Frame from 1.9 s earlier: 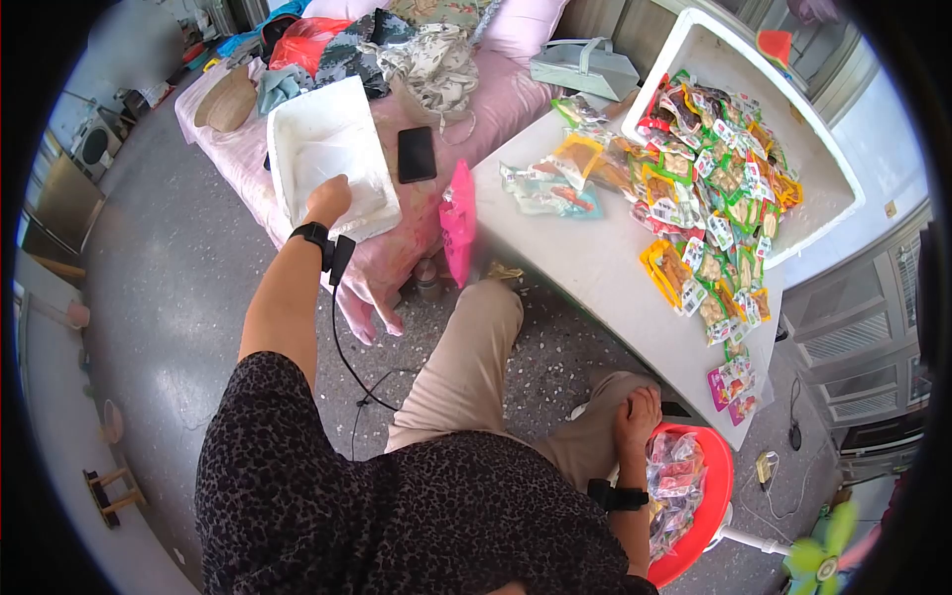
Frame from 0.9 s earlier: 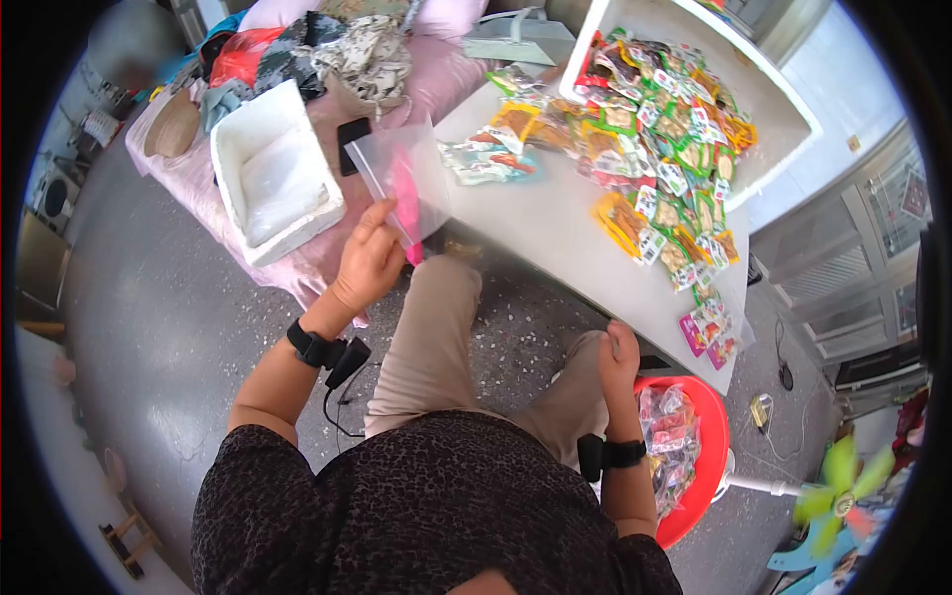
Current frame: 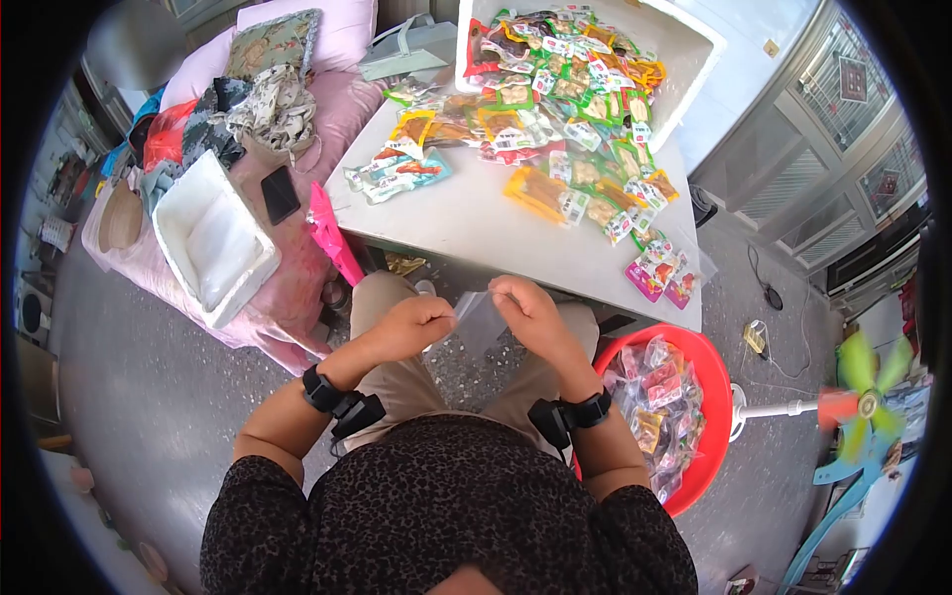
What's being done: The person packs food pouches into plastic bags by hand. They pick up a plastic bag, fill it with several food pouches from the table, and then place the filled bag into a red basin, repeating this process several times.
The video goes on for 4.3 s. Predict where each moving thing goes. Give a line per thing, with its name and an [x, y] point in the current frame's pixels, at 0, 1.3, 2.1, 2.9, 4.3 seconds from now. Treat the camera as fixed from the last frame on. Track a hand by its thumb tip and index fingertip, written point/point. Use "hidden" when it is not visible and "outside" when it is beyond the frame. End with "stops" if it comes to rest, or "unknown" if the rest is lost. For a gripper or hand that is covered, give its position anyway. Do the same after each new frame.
clear plastic zip bag: [473, 321] [486, 319] [486, 297] [438, 217] [425, 223]
left hand: [452, 325]/[450, 326] [491, 310]/[491, 313] [488, 300]/[486, 296] [454, 242]/[452, 238] [478, 232]/[471, 234]
right hand: [498, 299]/[498, 291] [487, 318]/[482, 304] [493, 284]/[489, 289] [473, 233]/[477, 224] [578, 223]/[578, 212]

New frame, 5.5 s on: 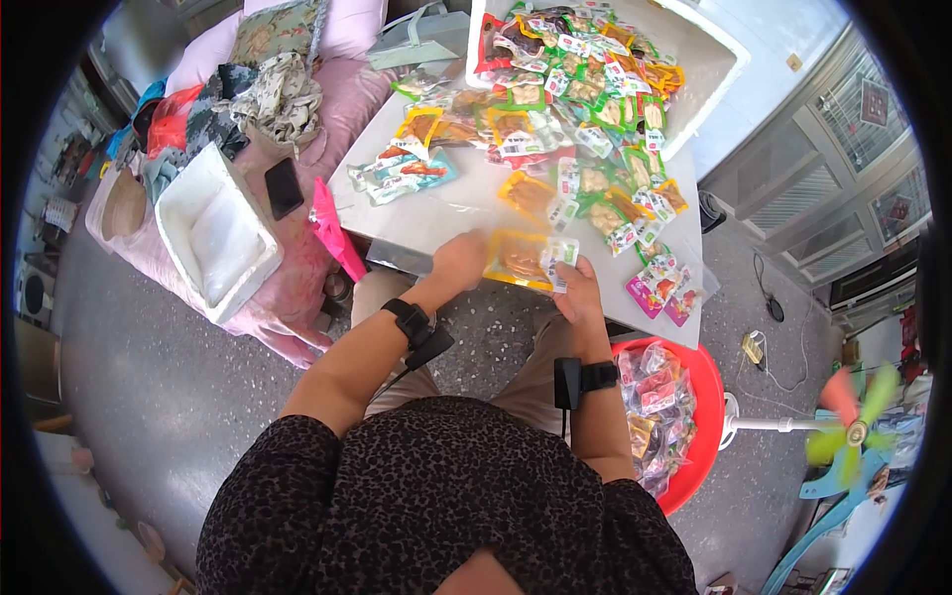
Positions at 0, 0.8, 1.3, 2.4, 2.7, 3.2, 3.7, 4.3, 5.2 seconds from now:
orange food pouch: [531, 260] [543, 265] [537, 266] [483, 247] [465, 227] [456, 226] [457, 227] [463, 230] [450, 229]
orange food pouch: [535, 199] [535, 199] [535, 199] [535, 199] [535, 199] [526, 197] [516, 195] [561, 241] [478, 262]
left hand: [484, 244]/[477, 245] [482, 254]/[477, 254] [485, 253]/[482, 253] [504, 260]/[499, 259] [497, 250]/[493, 248] [490, 257]/[485, 255] [490, 259]/[486, 256] [491, 252]/[488, 251] [504, 261]/[499, 260]
right hand: [559, 264]/[557, 251] [573, 264]/[572, 254] [565, 265]/[561, 253] [519, 260]/[515, 262] [502, 247]/[497, 247] [557, 205]/[574, 197] [541, 216]/[548, 209] [598, 239]/[599, 240] [517, 267]/[517, 264]

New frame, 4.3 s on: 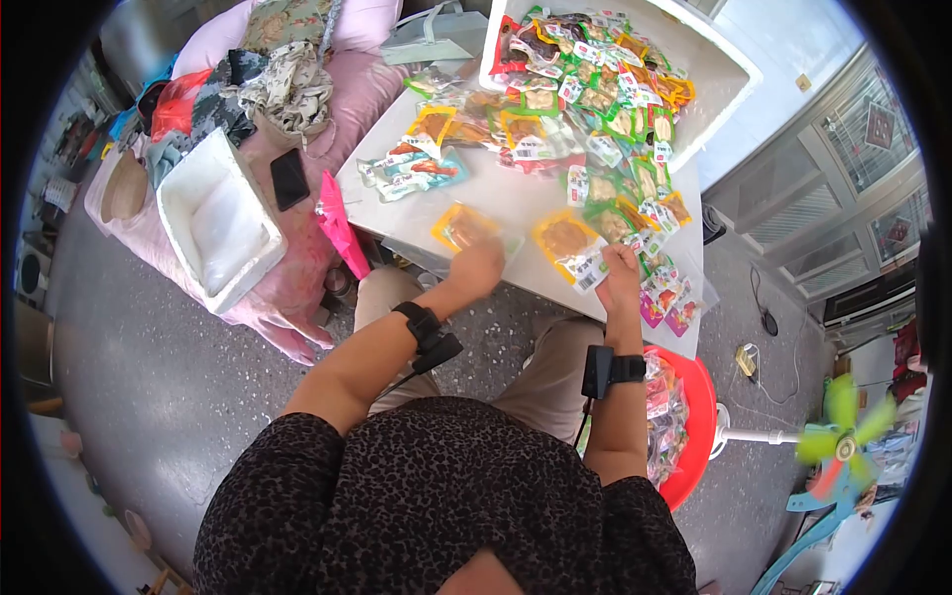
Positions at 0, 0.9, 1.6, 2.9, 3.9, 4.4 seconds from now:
orange food pouch: [571, 248] [488, 265] [445, 251] stops
orange food pouch: [637, 217] [637, 217] [637, 217] [641, 214] [552, 276] [581, 264]
right hand: [606, 248]/[607, 249] [526, 271]/[525, 269] [521, 261]/[516, 258] [673, 219]/[676, 207] [592, 295]/[592, 284] [607, 284]/[602, 278]

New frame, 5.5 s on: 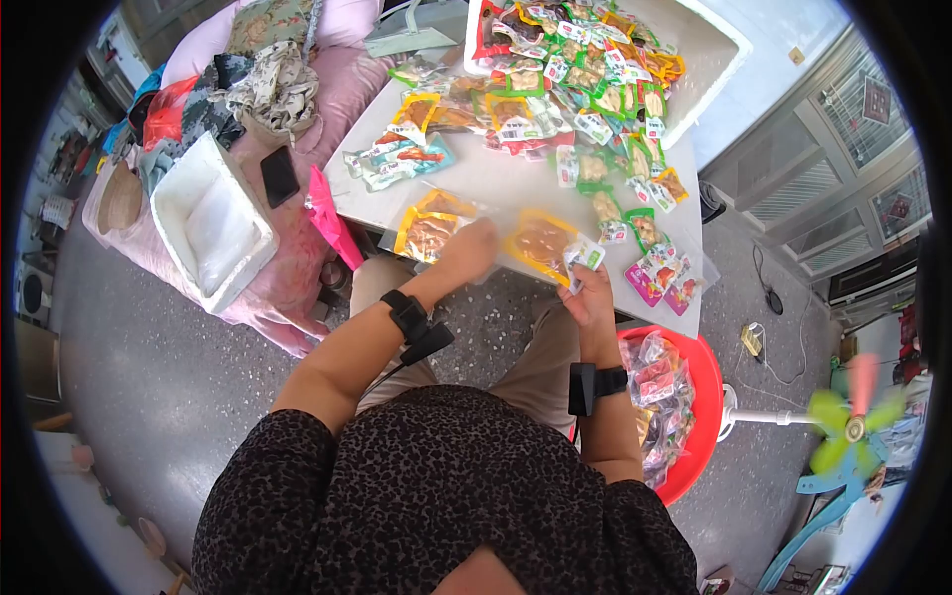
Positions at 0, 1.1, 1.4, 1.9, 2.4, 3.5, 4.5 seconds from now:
clear plastic zip bag: [442, 231] [444, 235] [442, 231] [441, 224] [452, 226] [500, 279] [666, 388]
orange food pouch: [430, 237] [417, 236] [414, 234] [413, 222] [416, 219] hidden hidden
orange food pouch: [555, 247] [471, 227] [453, 220] [452, 209] [452, 205] hidden hidden
left hand: [493, 235]/[490, 235] [504, 261]/[500, 255] [499, 255]/[498, 249] [490, 259]/[493, 248] [452, 292]/[476, 264] [478, 252]/[498, 253] [488, 303]/[492, 299]
right hand: [576, 266]/[581, 247] [505, 258]/[498, 259] [493, 243]/[482, 237] [481, 237]/[471, 231] [528, 255]/[524, 252] [558, 273]/[554, 263] [686, 408]/[684, 407]

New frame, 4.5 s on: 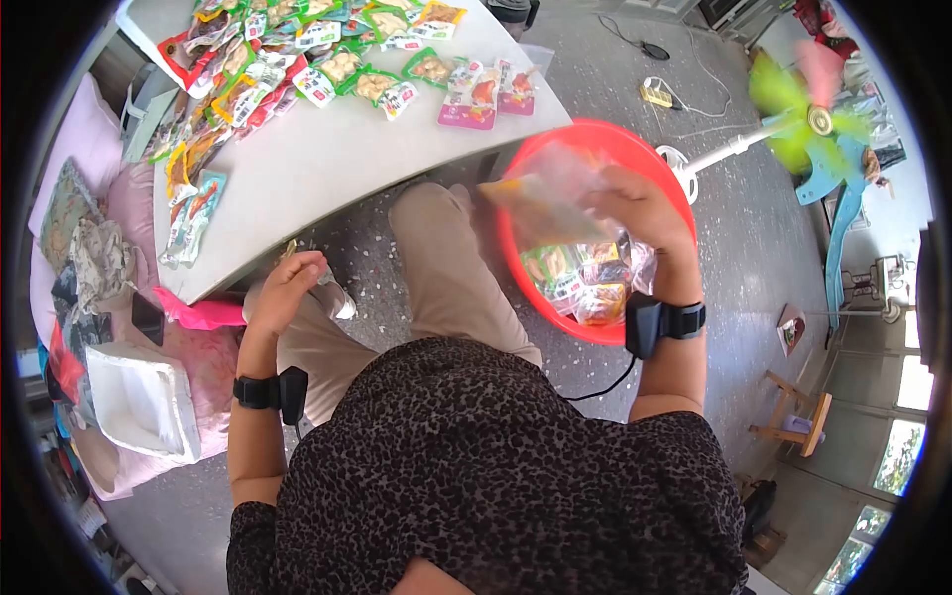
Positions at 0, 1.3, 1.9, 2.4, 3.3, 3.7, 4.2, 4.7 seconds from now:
clear plastic zip bag: [550, 196] [600, 298] hidden hidden hidden hidden hidden hidden
clear plastic zip bag: hidden hidden hidden hidden [141, 403] [142, 383] [257, 305] [254, 252]
left hand: [313, 267]/[321, 258] [331, 287]/[332, 281] [325, 291]/[325, 281] [237, 312]/[235, 301] [150, 403]/[153, 404] [131, 370]/[140, 367] [185, 316]/[211, 278] [202, 256]/[210, 258]
right hand: [593, 201]/[590, 201] [619, 301]/[623, 305] [518, 224]/[517, 223] [383, 258]/[378, 250] [382, 256]/[376, 248] [383, 252]/[377, 244] [280, 267]/[262, 278] [298, 205]/[299, 205]

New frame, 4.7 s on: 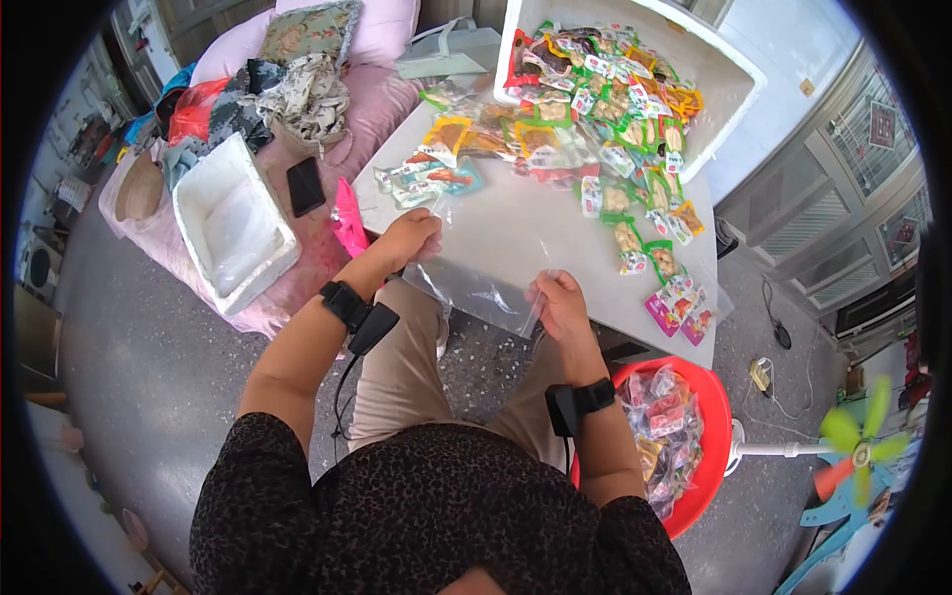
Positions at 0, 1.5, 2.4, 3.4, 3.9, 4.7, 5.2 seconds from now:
clear plastic zip bag: [479, 268] [468, 244] [467, 243] [454, 232] [481, 238] stops
green food pouch: [628, 245] [628, 245] [628, 245] [628, 245] [627, 239] [622, 238] [575, 264]
left hand: [437, 222]/[439, 230] [526, 272]/[511, 271] [519, 266]/[514, 269] [504, 251]/[503, 242] [521, 271]/[520, 269] [525, 267]/[521, 265] [526, 264]/[521, 263]
right hand: [541, 276]/[540, 275] [530, 262]/[526, 260] [531, 261]/[525, 262] [539, 260]/[535, 259] [613, 253]/[633, 240] [628, 261]/[630, 259] [608, 280]/[618, 268]

